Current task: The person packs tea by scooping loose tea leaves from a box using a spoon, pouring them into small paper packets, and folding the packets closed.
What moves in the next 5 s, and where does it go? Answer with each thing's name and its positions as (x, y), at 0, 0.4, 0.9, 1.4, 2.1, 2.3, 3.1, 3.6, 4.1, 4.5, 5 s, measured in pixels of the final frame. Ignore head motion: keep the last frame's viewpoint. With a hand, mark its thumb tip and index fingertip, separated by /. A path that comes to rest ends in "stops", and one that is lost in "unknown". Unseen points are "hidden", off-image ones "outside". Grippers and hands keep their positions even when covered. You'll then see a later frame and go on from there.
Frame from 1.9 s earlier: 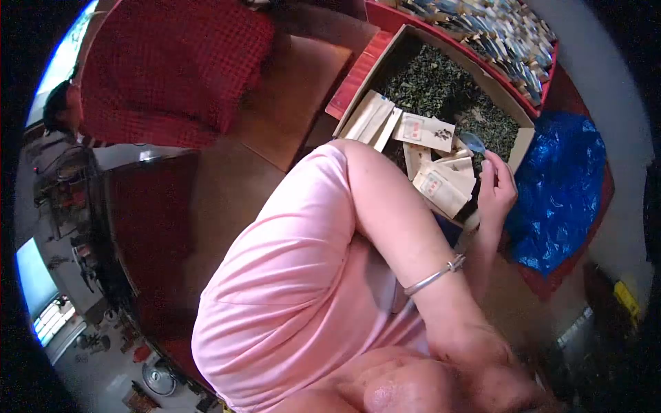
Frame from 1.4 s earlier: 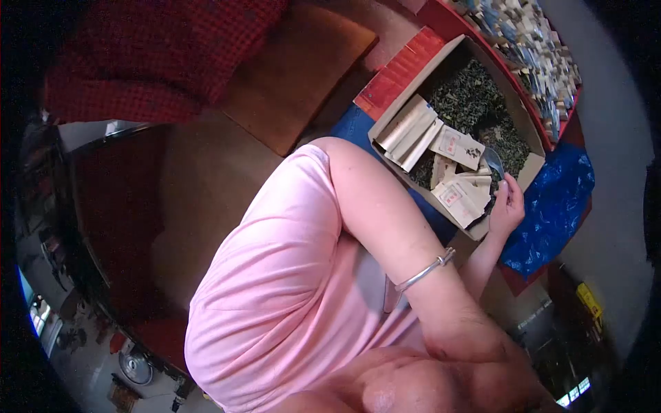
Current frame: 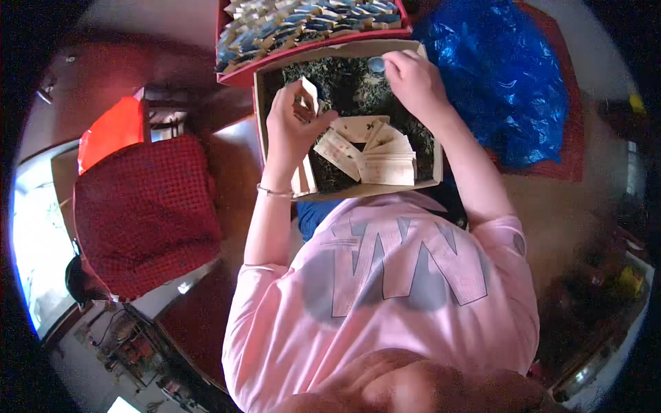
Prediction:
small translucent plastic spoon: (378, 65) (355, 79) (376, 63) (323, 80) (355, 73) (346, 88) (316, 85) (349, 92) (340, 72) (347, 68) (357, 76)
beige paper tea packet: (308, 99) (312, 84) (326, 81) (329, 79) (320, 84) (321, 82) (325, 83) (323, 81) (324, 81) (321, 83) (294, 91)
left hand: (333, 118)/(310, 92) (337, 99)/(310, 80) (343, 103)/(315, 80) (341, 101)/(314, 77) (336, 94)/(308, 75) (338, 97)/(313, 77) (341, 99)/(313, 74) (338, 97)/(310, 74) (338, 96)/(309, 73) (339, 98)/(309, 76) (312, 91)/(286, 78)
right hand: (390, 61)/(387, 56) (349, 77)/(349, 80) (377, 52)/(372, 54) (331, 83)/(333, 76) (358, 67)/(357, 61) (348, 84)/(350, 82) (335, 92)/(330, 83) (350, 92)/(354, 91) (362, 73)/(359, 64) (365, 72)/(364, 63) (369, 70)/(368, 64)

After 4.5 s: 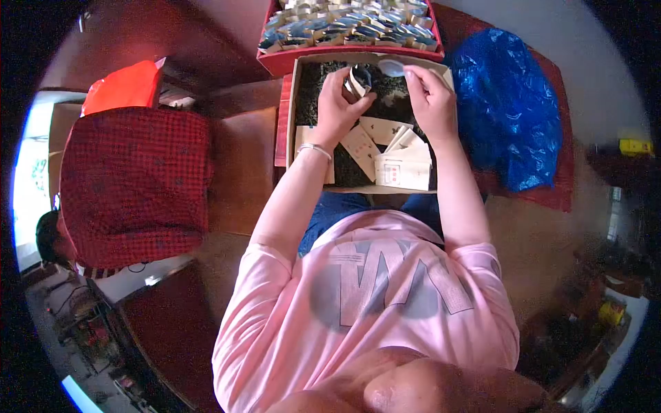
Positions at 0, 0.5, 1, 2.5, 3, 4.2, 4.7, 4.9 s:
small translucent plastic spoon: (395, 68) (396, 81) (393, 86) (403, 79) (397, 82) (400, 80) stops
beige paper tea packet: (357, 83) (337, 80) (298, 35) (308, 44) (329, 44) hidden hidden hidden
beige paper tea packet: (360, 152) (360, 152) (360, 152) (360, 152) (360, 152) (360, 152) (367, 153) (368, 138)
left hand: (374, 97)/(351, 71) (355, 82)/(336, 63) (320, 27)/(301, 20) (329, 65)/(321, 39) (338, 57)/(330, 44) (373, 71)/(376, 47) (363, 153)/(383, 137) (350, 141)/(370, 120)

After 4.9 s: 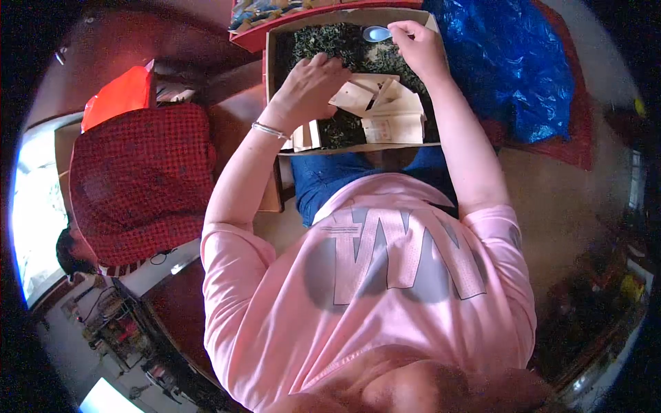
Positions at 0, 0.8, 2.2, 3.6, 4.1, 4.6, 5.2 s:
small translucent plastic spoon: (380, 34) (386, 23) (334, 50) (360, 24) (351, 22) (334, 38) (361, 51)
beige paper tea packet: (351, 96) (339, 38) (333, 49) (337, 39) (337, 38) (333, 41) (326, 40)
left hand: (330, 101)/(346, 76) (346, 61)/(326, 32) (344, 58)/(319, 22) (345, 55)/(323, 24) (344, 56)/(320, 25) (340, 56)/(318, 22) (342, 49)/(317, 21)
right hand: (390, 27)/(389, 24) (396, 20)/(392, 20) (345, 60)/(336, 52) (379, 27)/(372, 20) (367, 31)/(363, 23) (348, 47)/(341, 39) (364, 47)/(363, 42)

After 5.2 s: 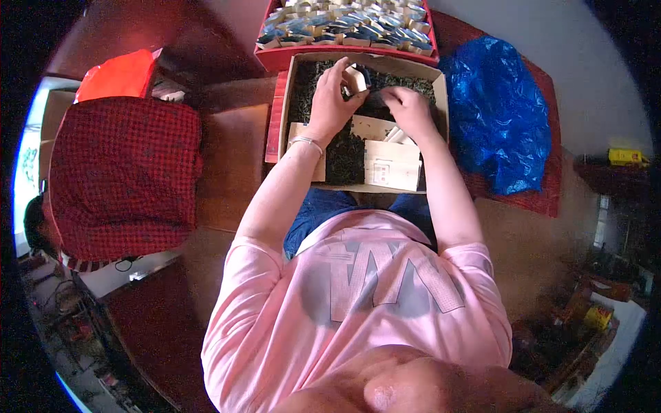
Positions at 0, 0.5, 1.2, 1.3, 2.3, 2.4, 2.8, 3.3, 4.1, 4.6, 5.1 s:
small translucent plastic spoon: (379, 97) (408, 67) (395, 68) (397, 76) (390, 70) (383, 73) (392, 68) (380, 99) (388, 78) (398, 78) (386, 67)
right hand: (383, 94)/(382, 89) (429, 73)/(420, 69) (408, 81)/(406, 73) (407, 80)/(407, 73) (413, 79)/(407, 71) (398, 86)/(395, 76) (408, 81)/(406, 73) (387, 95)/(385, 98) (402, 83)/(401, 76) (414, 77)/(407, 77) (401, 85)/(399, 75)

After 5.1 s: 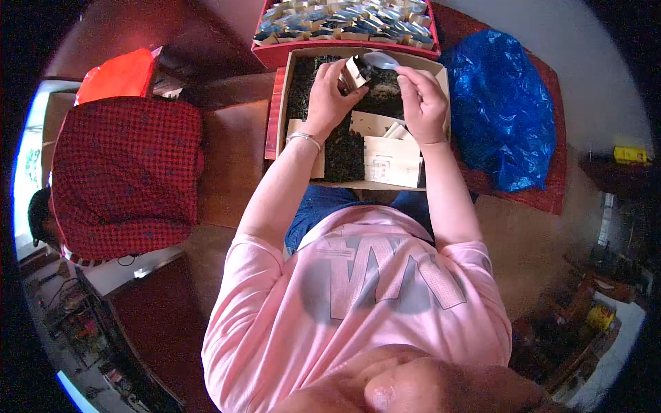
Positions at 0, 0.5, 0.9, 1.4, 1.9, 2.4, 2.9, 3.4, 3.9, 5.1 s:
small translucent plastic spoon: (384, 62) (390, 65) (389, 72) (398, 73) (393, 82) (392, 83) (390, 83) (382, 79) (379, 88) (377, 92)
beige paper tea packet: (354, 74) (348, 76) (348, 84) (356, 81) (333, 24) hidden hidden hidden hidden hidden
left hand: (366, 91)/(348, 61) (369, 91)/(346, 55) (362, 86)/(345, 59) (347, 82)/(340, 75) (346, 32)/(344, 25) (340, 49)/(353, 27) (470, 205)/(471, 190) (424, 381)/(466, 355) (413, 406)/(454, 383) outside
right hand: (400, 80)/(398, 70) (406, 74)/(404, 66) (404, 76)/(402, 69) (410, 76)/(408, 69) (403, 81)/(402, 77) (403, 82)/(400, 77) (401, 82)/(400, 77) (391, 77)/(390, 71) (389, 85)/(387, 80) (387, 88)/(385, 83)

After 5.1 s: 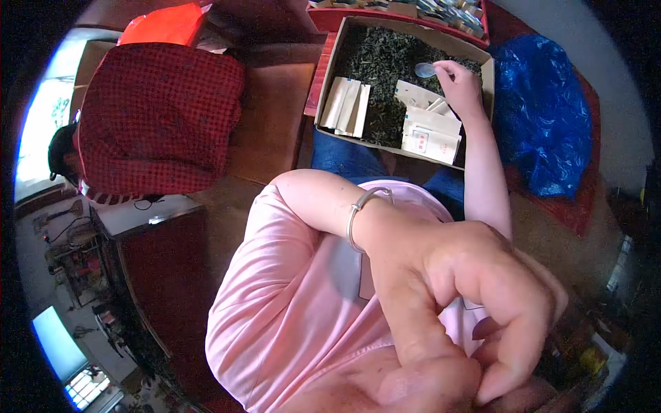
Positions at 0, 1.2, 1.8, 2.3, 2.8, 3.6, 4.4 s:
left hand: outside/(483, 395) (475, 138)/(461, 116) (471, 120)/(470, 130) (491, 361)/(509, 339) (462, 322)/(495, 312) (457, 312)/(486, 314) (490, 140)/(497, 135)

